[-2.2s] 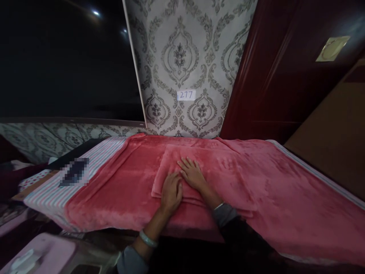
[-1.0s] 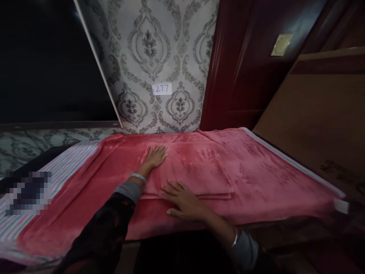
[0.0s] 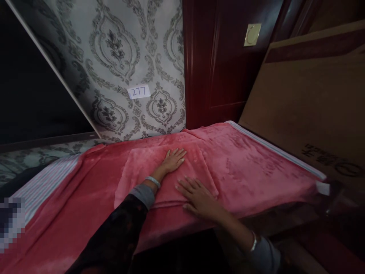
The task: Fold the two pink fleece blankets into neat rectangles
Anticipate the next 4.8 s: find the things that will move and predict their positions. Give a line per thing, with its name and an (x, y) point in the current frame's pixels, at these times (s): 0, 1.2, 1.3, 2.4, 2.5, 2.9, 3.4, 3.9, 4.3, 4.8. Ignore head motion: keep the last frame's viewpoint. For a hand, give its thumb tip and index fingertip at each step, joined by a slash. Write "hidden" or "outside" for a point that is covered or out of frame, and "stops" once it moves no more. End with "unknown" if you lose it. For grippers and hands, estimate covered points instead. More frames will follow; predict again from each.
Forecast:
left hand: (183, 160)/(187, 153) (199, 157)/(200, 151) (199, 157)/(200, 150) (190, 207)/(185, 185) (190, 214)/(184, 190) (168, 188)/(169, 176) (166, 188)/(161, 174) (157, 202)/(157, 189) (147, 194)/(140, 182) (142, 195)/(137, 183)
right hand: (182, 208)/(175, 189) (190, 211)/(183, 191) (191, 213)/(183, 193) (172, 167)/(167, 161) (172, 168)/(167, 161) (163, 160)/(160, 156) (154, 169)/(151, 162) (152, 167)/(150, 161) (134, 173)/(130, 167) (140, 174)/(136, 163)

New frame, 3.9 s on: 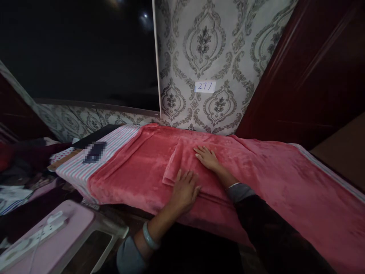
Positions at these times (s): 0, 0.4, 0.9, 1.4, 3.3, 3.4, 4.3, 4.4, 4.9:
folded pink fleece blanket: (209, 169) (209, 169) (209, 169) (209, 169) (225, 179) (225, 169) (221, 170) (221, 170) (230, 182)
left hand: (199, 185)/(199, 175) (188, 174)/(182, 162) (183, 174)/(180, 162) (181, 169)/(179, 160) (193, 156)/(191, 143) unknown
right hand: (195, 154)/(193, 148) (179, 153)/(176, 147) (184, 155)/(182, 145) (256, 187)/(259, 181) (276, 193)/(273, 180) (278, 175)/(274, 162) (247, 201)/(243, 201) (246, 196)/(239, 196) (259, 207)/(255, 200)

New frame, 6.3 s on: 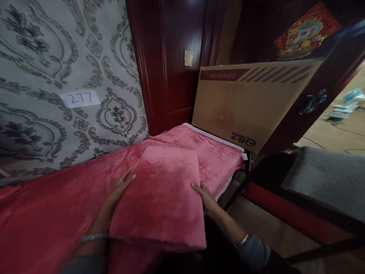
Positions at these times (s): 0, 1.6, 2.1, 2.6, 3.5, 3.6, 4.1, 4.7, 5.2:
folded pink fleece blanket: (163, 194) outside outside outside stops
left hand: (137, 174)/(135, 169) (358, 117)/(353, 97) (333, 136)/(327, 122) outside/(357, 108) outside outside outside/(363, 131) outside outside
right hand: (192, 184)/(189, 180) outside unknown

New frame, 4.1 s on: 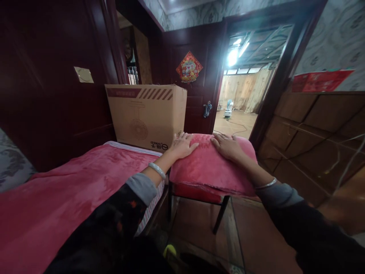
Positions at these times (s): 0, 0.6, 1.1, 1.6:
left hand: (199, 143)/(194, 134) (208, 147)/(200, 135) (225, 146)/(228, 141) (206, 143)/(202, 137)
right hand: (210, 138)/(210, 133) (225, 140)/(225, 139) (229, 141)/(226, 138) (212, 141)/(209, 136)

